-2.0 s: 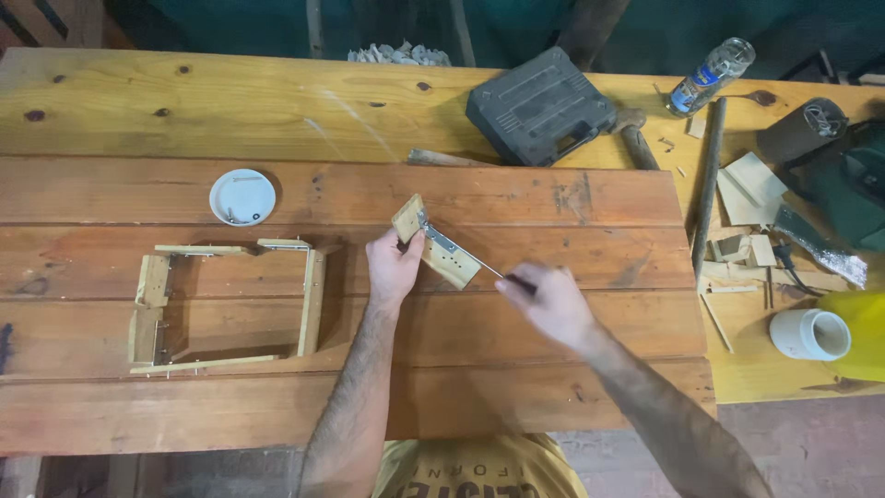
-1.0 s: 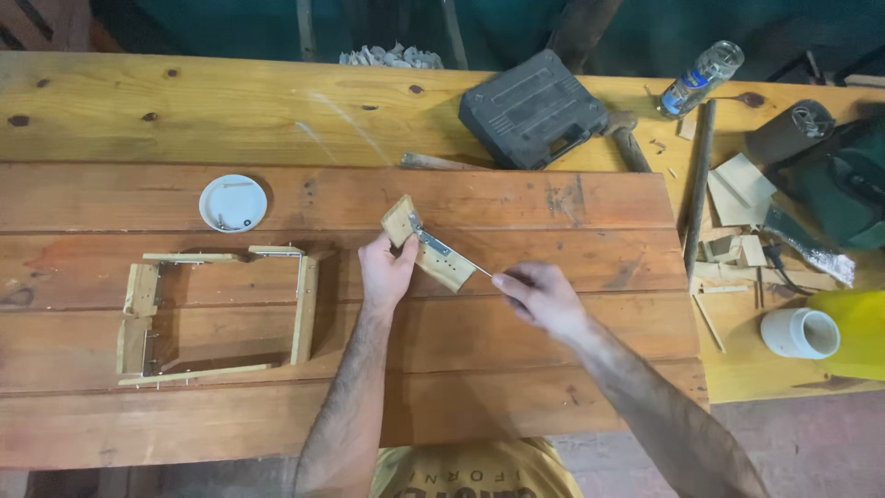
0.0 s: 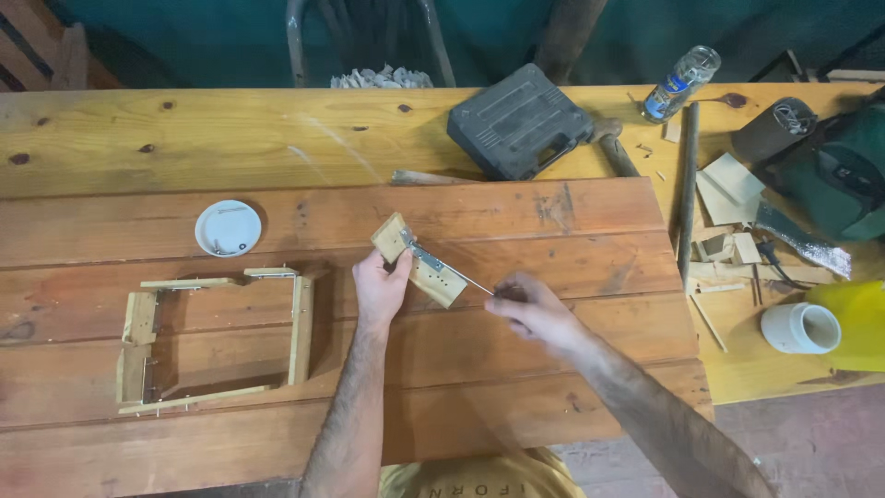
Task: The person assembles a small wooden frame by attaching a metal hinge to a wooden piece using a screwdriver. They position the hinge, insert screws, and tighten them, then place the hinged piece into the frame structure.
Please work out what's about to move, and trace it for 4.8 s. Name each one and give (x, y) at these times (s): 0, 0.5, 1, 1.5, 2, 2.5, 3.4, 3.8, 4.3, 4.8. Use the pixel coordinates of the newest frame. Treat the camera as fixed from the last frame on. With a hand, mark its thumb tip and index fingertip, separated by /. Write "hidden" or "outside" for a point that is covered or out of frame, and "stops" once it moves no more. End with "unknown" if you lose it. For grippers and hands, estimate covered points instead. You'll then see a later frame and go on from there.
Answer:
screwdriver with black and green handle: (487, 290) (484, 289) (488, 285) (487, 292) (485, 288) (481, 295) (488, 274) (488, 272) (465, 275) (465, 275)
short L-shaped wooden piece with metal bracket: (420, 263) (420, 261) (420, 264) (420, 264) (420, 263) (421, 265) (419, 268) (417, 273) (422, 272) (381, 277)
left hand: (408, 252)/(408, 241) (405, 254)/(406, 245) (409, 251)/(409, 247) (407, 254)/(409, 247) (408, 253)/(409, 244) (407, 256)/(408, 249) (407, 253)/(401, 231) (413, 258)/(404, 229) (418, 264)/(407, 235) (361, 287)/(359, 256)
right hand: (485, 303)/(493, 295) (492, 294)/(494, 306) (500, 299)/(506, 286) (494, 287)/(500, 307) (494, 304)/(501, 292) (489, 290)/(489, 314) (495, 295)/(503, 283) (493, 296)/(501, 283) (449, 278)/(459, 232) (413, 288)/(416, 283)

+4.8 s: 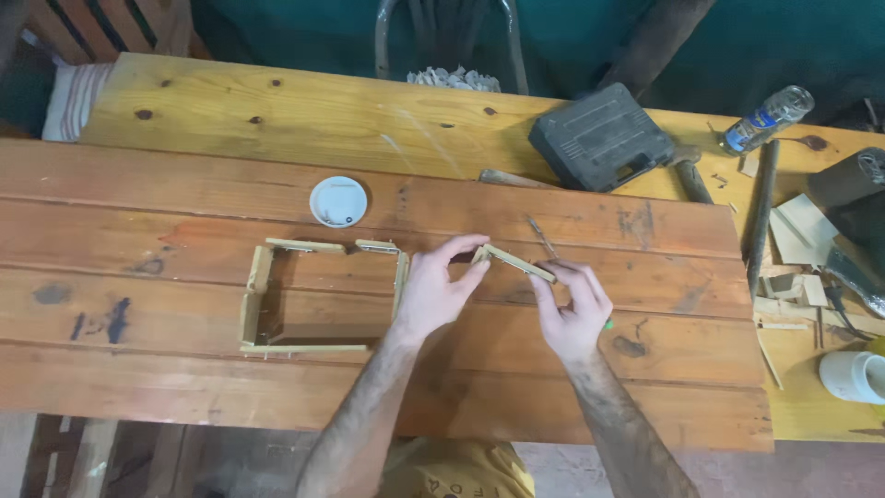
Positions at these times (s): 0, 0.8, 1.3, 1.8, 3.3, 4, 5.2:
short L-shaped wooden piece with metal bracket: (506, 259) (390, 234) (413, 221) (434, 248) (431, 246) (430, 244) (440, 304)
long L-shaped wooden piece with metal bracket: (401, 274) (401, 274) (412, 302) (432, 332) (449, 336) (456, 334) (521, 281)
left hand: (485, 265)/(489, 237) (369, 218)/(380, 205) (396, 205)/(406, 192) (425, 229)/(433, 222) (420, 240)/(421, 235) (419, 236)/(421, 233) (430, 318)/(433, 304)
right hand: (533, 273)/(539, 269) (415, 281)/(426, 259) (412, 305)/(408, 290) (430, 337)/(443, 321) (462, 337)/(461, 323) (477, 334)/(469, 319) (546, 281)/(546, 267)

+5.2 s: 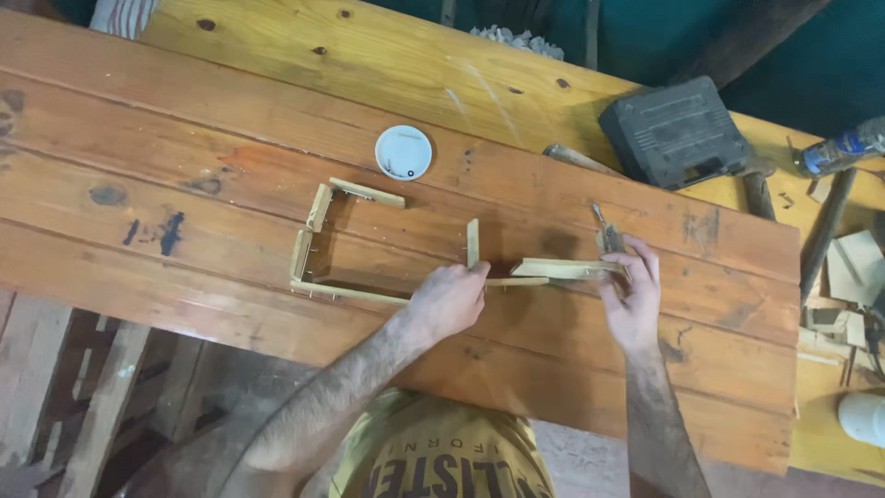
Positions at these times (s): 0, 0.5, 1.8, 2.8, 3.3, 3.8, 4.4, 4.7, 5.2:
short L-shaped wooden piece with metal bracket: (492, 278) (518, 287) (498, 285) (483, 302) (481, 305) stops
long L-shaped wooden piece with metal bracket: (577, 268) (582, 221) (481, 194) (468, 209) stops
left hand: (479, 291)/(482, 277) (496, 315)/(509, 297) (484, 334)/(493, 318) (452, 330)/(457, 312) (451, 331)/(447, 315) (403, 316)/(409, 297) (410, 324)/(407, 317) stops
right hand: (602, 273)/(607, 259) (615, 220)/(618, 205) (506, 207)/(505, 193) (494, 219)/(494, 204) (496, 221)/(498, 212) (503, 235)/(515, 213) (488, 245)/(497, 224) stops

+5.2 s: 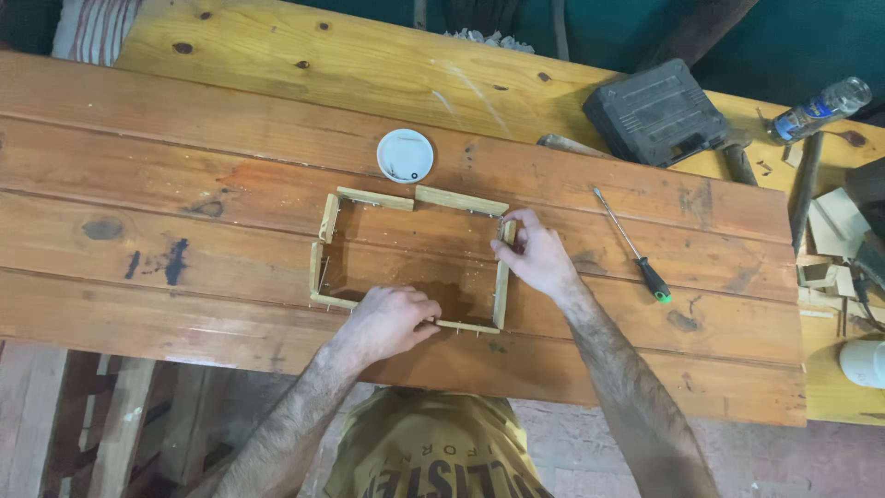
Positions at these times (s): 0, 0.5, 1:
left hand: (433, 331)/(428, 323) (443, 328)/(439, 309) (445, 307)/(445, 295)
right hand: (498, 245)/(504, 223) (514, 240)/(520, 226) (554, 275)/(558, 263)

